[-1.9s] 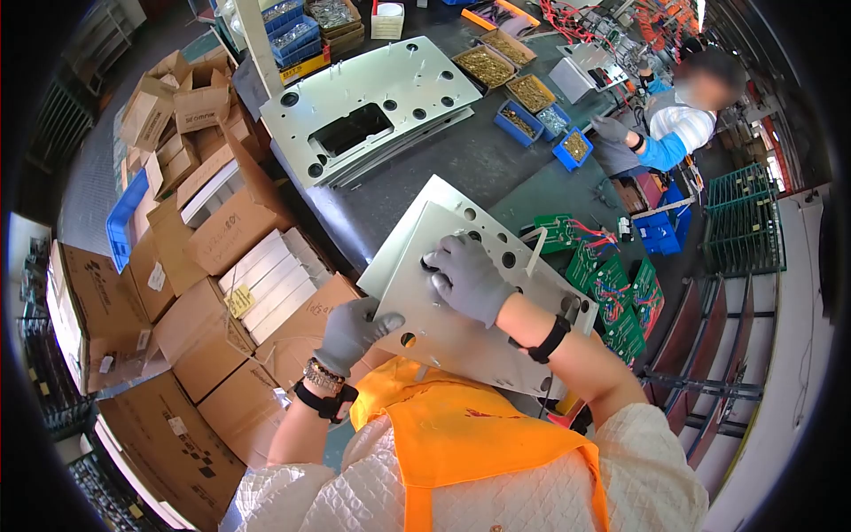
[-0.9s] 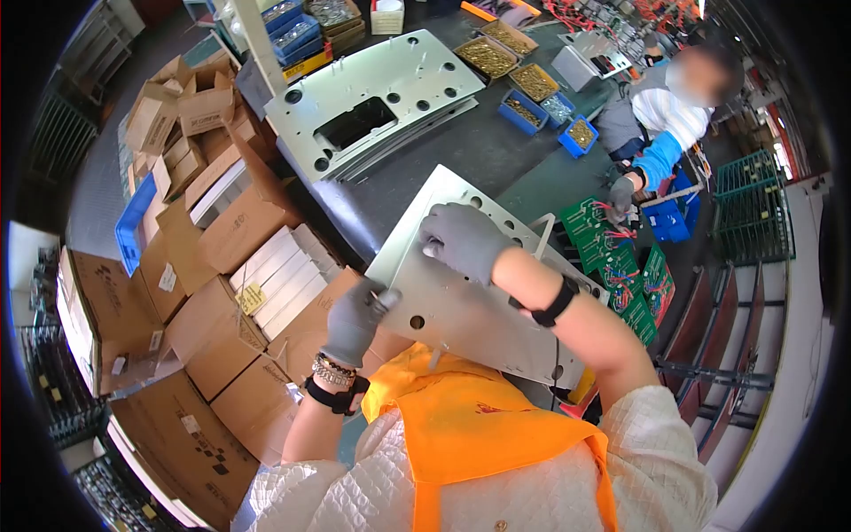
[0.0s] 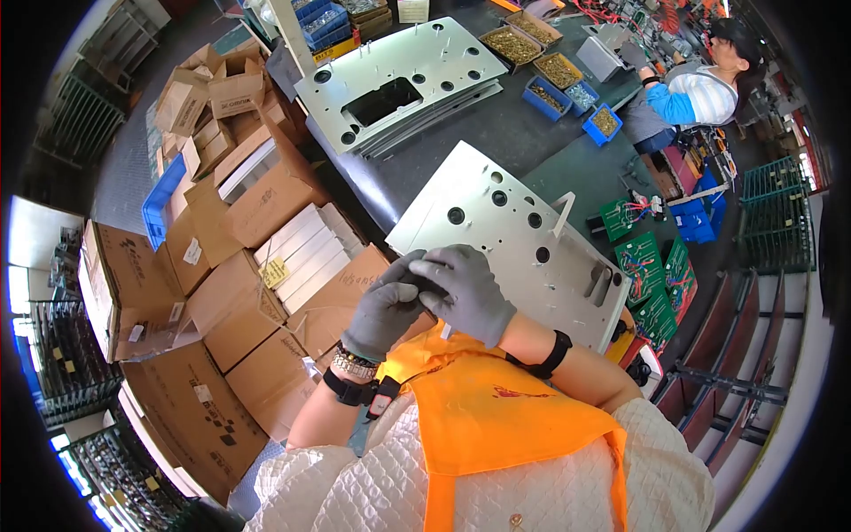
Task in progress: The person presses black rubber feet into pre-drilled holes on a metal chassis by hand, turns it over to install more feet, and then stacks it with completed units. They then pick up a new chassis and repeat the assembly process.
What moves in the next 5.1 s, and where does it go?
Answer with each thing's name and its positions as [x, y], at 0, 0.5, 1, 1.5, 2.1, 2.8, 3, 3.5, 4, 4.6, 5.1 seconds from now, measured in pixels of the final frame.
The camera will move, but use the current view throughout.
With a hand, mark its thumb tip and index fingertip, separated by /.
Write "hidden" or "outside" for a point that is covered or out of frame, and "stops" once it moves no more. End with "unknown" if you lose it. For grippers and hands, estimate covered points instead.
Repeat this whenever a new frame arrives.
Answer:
silver metal chassis plate: [503, 259] [502, 262] [502, 260] [503, 259] [508, 265] [511, 272] [515, 273] [539, 282] [564, 300] [551, 288] [539, 283]
left hand: [408, 294]/[431, 257] [407, 303]/[422, 270] [404, 280]/[410, 294] [405, 280]/[410, 293] [408, 273]/[411, 287] [408, 275]/[409, 292] [410, 279]/[408, 296] [421, 279]/[428, 264] [554, 310]/[555, 294] [537, 352]/[539, 339] [518, 341]/[525, 336]
right hand: [427, 289]/[420, 269] [435, 290]/[432, 280] [438, 294]/[431, 279] [437, 291]/[440, 279] [443, 284]/[438, 271] [427, 274]/[425, 268] [426, 272]/[424, 266] [650, 375]/[650, 371] [631, 372]/[633, 371] [574, 374]/[578, 363] [573, 368]/[581, 355]

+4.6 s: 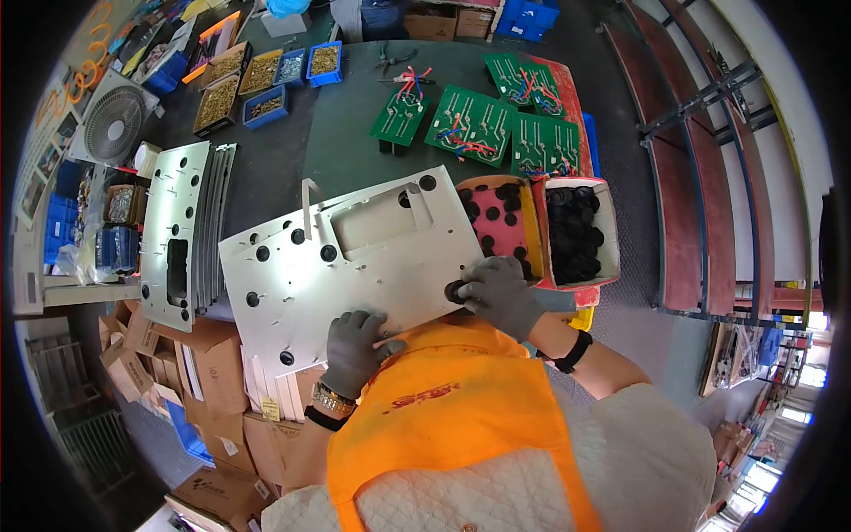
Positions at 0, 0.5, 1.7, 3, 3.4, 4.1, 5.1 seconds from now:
silver metal chassis plate: [352, 277] [350, 276] [343, 274] [274, 278] [213, 235] [168, 235] [158, 238]
silver metal chassis plate: hidden hidden hidden [379, 233] [379, 233] [379, 233] [300, 286]
black rubber foot: [253, 299] [253, 299] [253, 299] [206, 260] [159, 145] [178, 158] [159, 169]
black rubber foot: [286, 358] [286, 358] [286, 358] [223, 353] [117, 202] [141, 176] [131, 181]
black rubber foot: [456, 291] [455, 293] [453, 294] [401, 331] [225, 330] [134, 289] [123, 291]
left hand: [396, 335]/[383, 326] [389, 331]/[388, 322] [392, 333]/[390, 328] [288, 371]/[310, 370] [200, 380]/[207, 360] [255, 403]/[248, 392] [218, 296]/[212, 283]
right hand: [469, 306]/[463, 292] [463, 302]/[458, 284] [458, 281]/[445, 272] [330, 271]/[343, 256] [190, 236]/[195, 236] [155, 249]/[158, 247] [255, 246]/[254, 241]

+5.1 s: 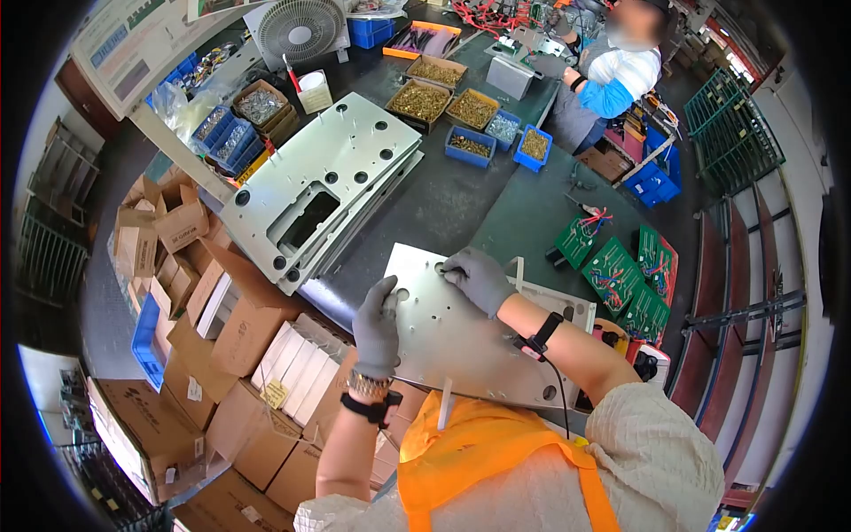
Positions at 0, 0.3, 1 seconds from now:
left hand: [389, 298]/[389, 282] [406, 305]/[396, 280] [411, 311]/[394, 276]

